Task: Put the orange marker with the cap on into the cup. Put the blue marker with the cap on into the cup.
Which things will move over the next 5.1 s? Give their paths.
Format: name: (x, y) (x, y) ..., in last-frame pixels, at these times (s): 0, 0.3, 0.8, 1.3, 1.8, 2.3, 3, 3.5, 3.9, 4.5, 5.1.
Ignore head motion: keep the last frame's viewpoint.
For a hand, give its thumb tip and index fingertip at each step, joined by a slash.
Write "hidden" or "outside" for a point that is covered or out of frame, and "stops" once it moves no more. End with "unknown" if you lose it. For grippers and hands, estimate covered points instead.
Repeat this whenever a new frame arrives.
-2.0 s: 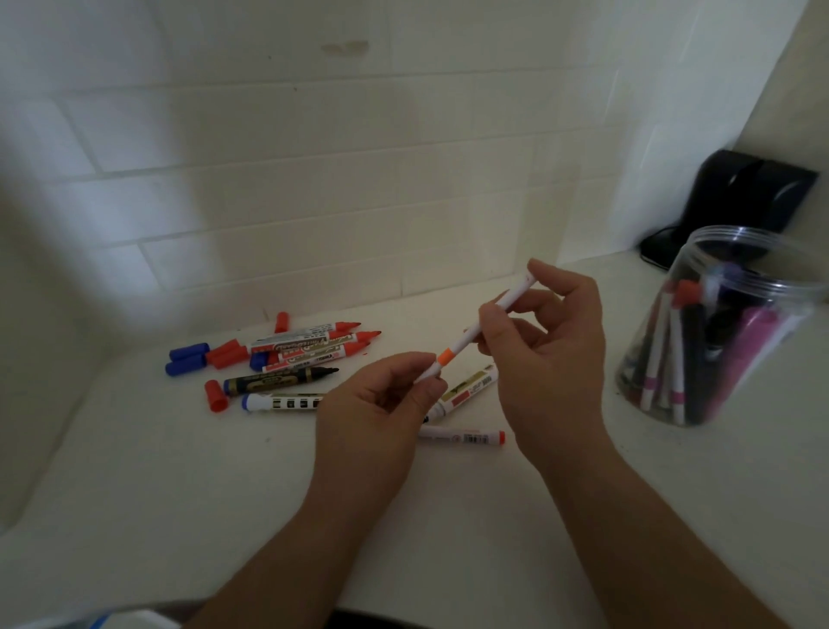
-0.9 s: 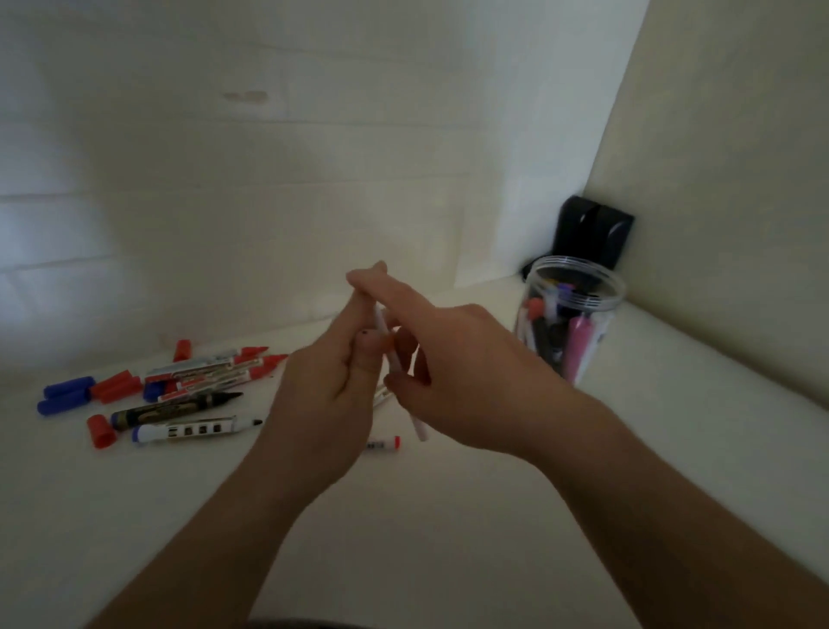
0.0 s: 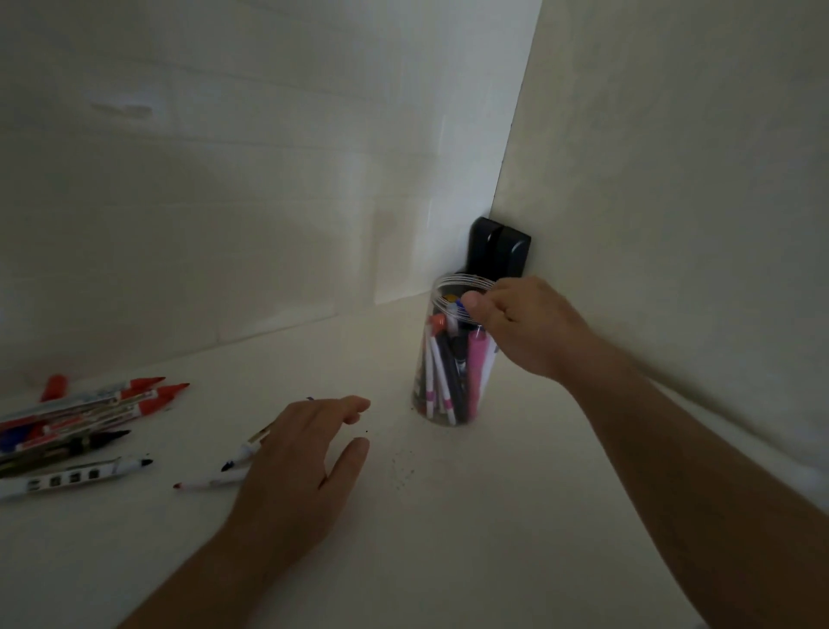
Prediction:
white blue-ink marker with red and gold label: (256, 445) (256, 445) (256, 438) (254, 428) (247, 425) (259, 426) (266, 420) (260, 424) stops
blue marker cap: (13, 437) (13, 437) (13, 437) (13, 437) (13, 437) (13, 437) (13, 437) (13, 437) (13, 437) outside outside
left hand: (359, 440)/(366, 403) (340, 431)/(348, 392) (76, 433)/(114, 397) outside outside outside outside outside outside (19, 430)/(17, 401) outside/(10, 404)
right hand: (469, 287)/(492, 337) (474, 293)/(479, 311) (267, 420)/(255, 402) (265, 437)/(258, 430) (276, 436)/(263, 421) (286, 439)/(267, 422) (305, 423)/(282, 380) (285, 434)/(270, 421) (283, 433)/(269, 423) (283, 433)/(271, 424) (278, 431)/(267, 419)

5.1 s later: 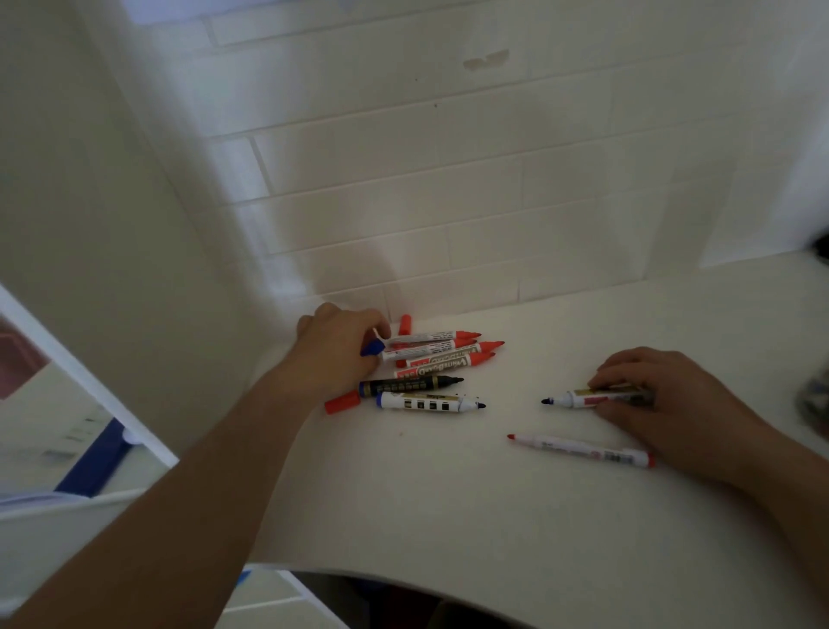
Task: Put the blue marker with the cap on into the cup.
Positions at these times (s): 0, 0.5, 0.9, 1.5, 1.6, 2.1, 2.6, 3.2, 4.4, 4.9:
white blue-ink marker with red and gold label: (597, 398) (621, 325) (617, 349) (631, 354) (630, 355) (633, 361) (633, 359) (635, 355) (588, 395) (609, 353)
blue marker cap: (372, 348) (518, 306) (537, 317) (552, 338) (554, 341) (558, 345) (568, 347) (464, 303) (319, 399) (319, 399)
blue marker cap: hidden (311, 365) (311, 365) (311, 365) (311, 365) (311, 365) (311, 365) (311, 365) (306, 360) (511, 312)
left hand: (376, 355)/(387, 334) (512, 315)/(523, 298) (533, 326)/(546, 296) (558, 336)/(552, 323) (564, 342)/(553, 329) (567, 344)/(557, 330) (557, 333)/(560, 328) (444, 284)/(454, 295) (306, 367)/(302, 346) (505, 320)/(500, 294)
right hand: (598, 407)/(593, 393) (634, 335)/(617, 326) (620, 351)/(612, 341) (612, 367)/(618, 342) (611, 371)/(620, 346) (615, 361)/(621, 351) (615, 362)/(618, 349) (625, 358)/(634, 354) (597, 411)/(590, 398) (614, 358)/(605, 348)

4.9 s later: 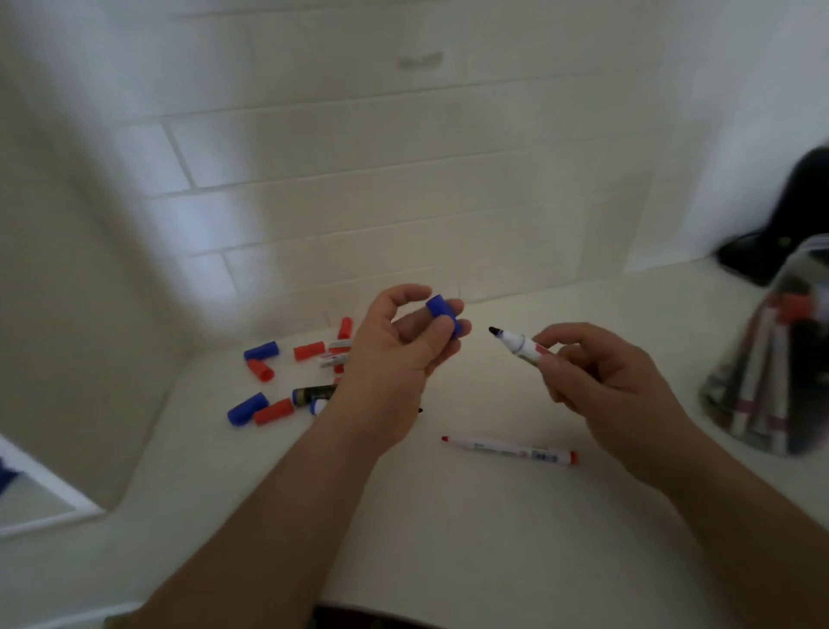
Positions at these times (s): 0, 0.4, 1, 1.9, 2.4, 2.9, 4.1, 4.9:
white blue-ink marker with red and gold label: (538, 354) (546, 346) (541, 362) (537, 373) (529, 375) (526, 375) (537, 371) outside
blue marker cap: (444, 315) (473, 332) (485, 344) (314, 317) (269, 348) (230, 375) stops
blue marker cap: (262, 351) (262, 351) (262, 351) (262, 351) (262, 351) (335, 306) (486, 364) outside
left hand: (440, 323)/(435, 296) (460, 348)/(477, 320) (478, 344)/(469, 334) (313, 321)/(311, 312) (241, 359)/(245, 344) (342, 315)/(347, 291) (494, 371)/(496, 349) (612, 431)/(614, 399)
right hand: (542, 359)/(534, 349) (548, 350)/(545, 342) (532, 366)/(534, 352) (532, 376)/(534, 373) (526, 377)/(524, 374) (521, 380)/(520, 371) (525, 380)/(529, 359) outside

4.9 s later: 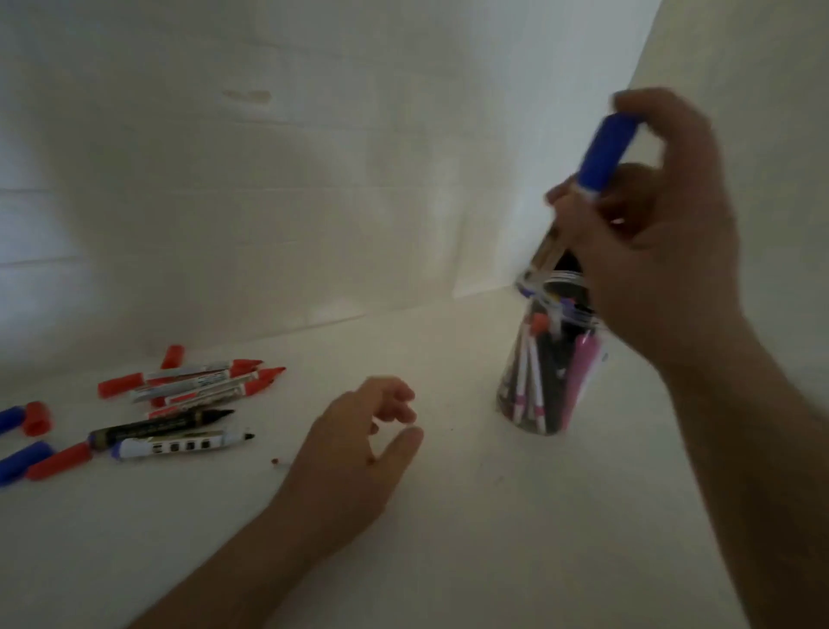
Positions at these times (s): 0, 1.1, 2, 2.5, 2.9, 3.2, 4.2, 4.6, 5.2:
white blue-ink marker with black squares: (183, 445) (183, 445) (129, 448) (261, 375) (343, 353) (333, 359) (309, 364) (306, 375) (283, 391)
blue marker cap: (23, 462) (23, 462) (15, 459) outside (258, 393) (269, 394) (242, 393) (249, 394) (227, 396)
left hand: (414, 429)/(413, 402) (439, 474)/(459, 455) (13, 474)/(53, 431) outside (260, 402)/(264, 373) (275, 406)/(273, 372) (257, 401)/(253, 366) (261, 400)/(259, 371) (241, 397)/(234, 376)
right hand: (570, 192)/(619, 98) (577, 284)/(585, 310) (123, 443)/(169, 437) (276, 363)/(287, 297) (364, 335)/(368, 320) (353, 341)/(360, 322) (336, 349)/(342, 331) (323, 355)/(330, 360) (297, 375)/(302, 388)

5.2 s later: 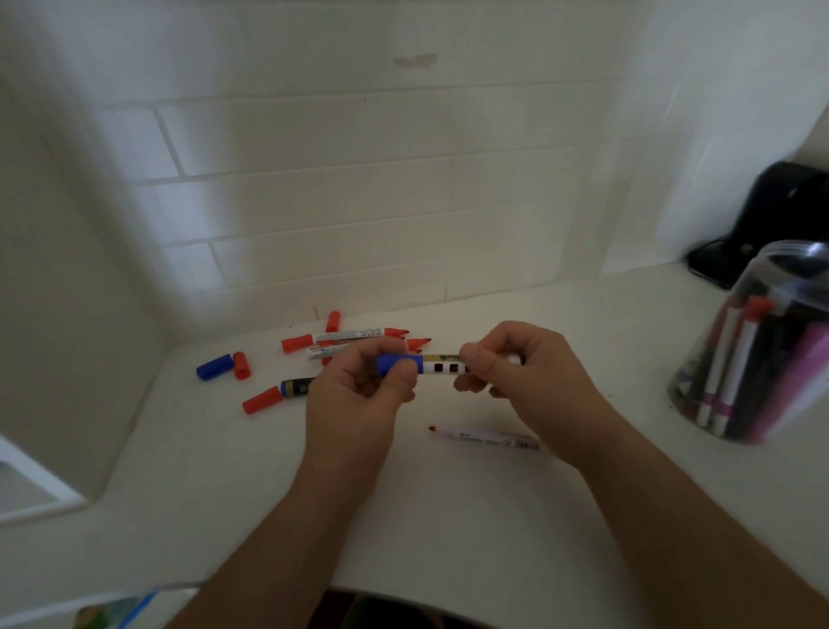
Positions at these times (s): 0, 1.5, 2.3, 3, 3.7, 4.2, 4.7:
black and gold marker: (298, 386) (298, 386) (298, 386) (298, 386) (521, 324) (585, 305) (573, 310)
blue marker cap: (214, 367) (214, 367) (214, 367) (229, 370) (336, 336) (511, 325) (495, 326)
white marker with red tip: (369, 362) (369, 362) (369, 362) (362, 381) (374, 397) stops
white marker with red tip: (373, 353) (373, 353) (373, 353) (366, 369) (382, 382) stops
left hand: (408, 366)/(404, 345) (756, 475)/(764, 372) (191, 389)/(230, 346) (212, 379)/(235, 340) (337, 349)/(348, 321) (514, 338)/(528, 310) (497, 321)/(514, 312)
right hand: (461, 350)/(465, 363) outside (430, 356)/(415, 343) (357, 369)/(348, 356) (542, 297)/(543, 284) (627, 285)/(633, 283) (604, 293)/(629, 289)

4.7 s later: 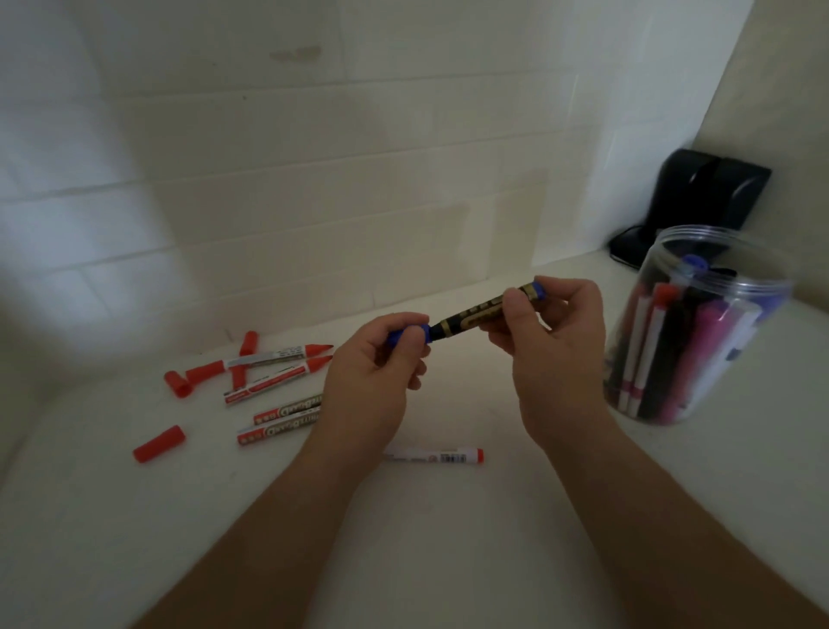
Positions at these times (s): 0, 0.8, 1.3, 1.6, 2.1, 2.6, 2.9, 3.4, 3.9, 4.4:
black and gold marker: (484, 313) (452, 325) (443, 342) (412, 361) outside (768, 239) (777, 240) (796, 222) outside (819, 287)
blue marker cap: (408, 336) (381, 332) (386, 346) (359, 343) outside (803, 174) (817, 180) outside outside outside
clear plastic jar of markers: (693, 328) (693, 328) (693, 328) (693, 328) (693, 328) (685, 328) (682, 330) (666, 380) (701, 405) (718, 473)
left hand: (410, 331)/(426, 319) (385, 324)/(402, 317) (386, 326)/(406, 344) (373, 328)/(382, 336) (614, 358)/(600, 293) (785, 349)/(660, 226) (774, 350)/(674, 235) (712, 356)/(686, 295) (786, 293)/(811, 341) (780, 319)/outside
right hand: (513, 292)/(535, 287) (483, 310)/(471, 315) (466, 317)/(463, 340) (423, 352)/(435, 372) outside (809, 184)/(804, 155) (811, 192)/(811, 167) outside outside outside

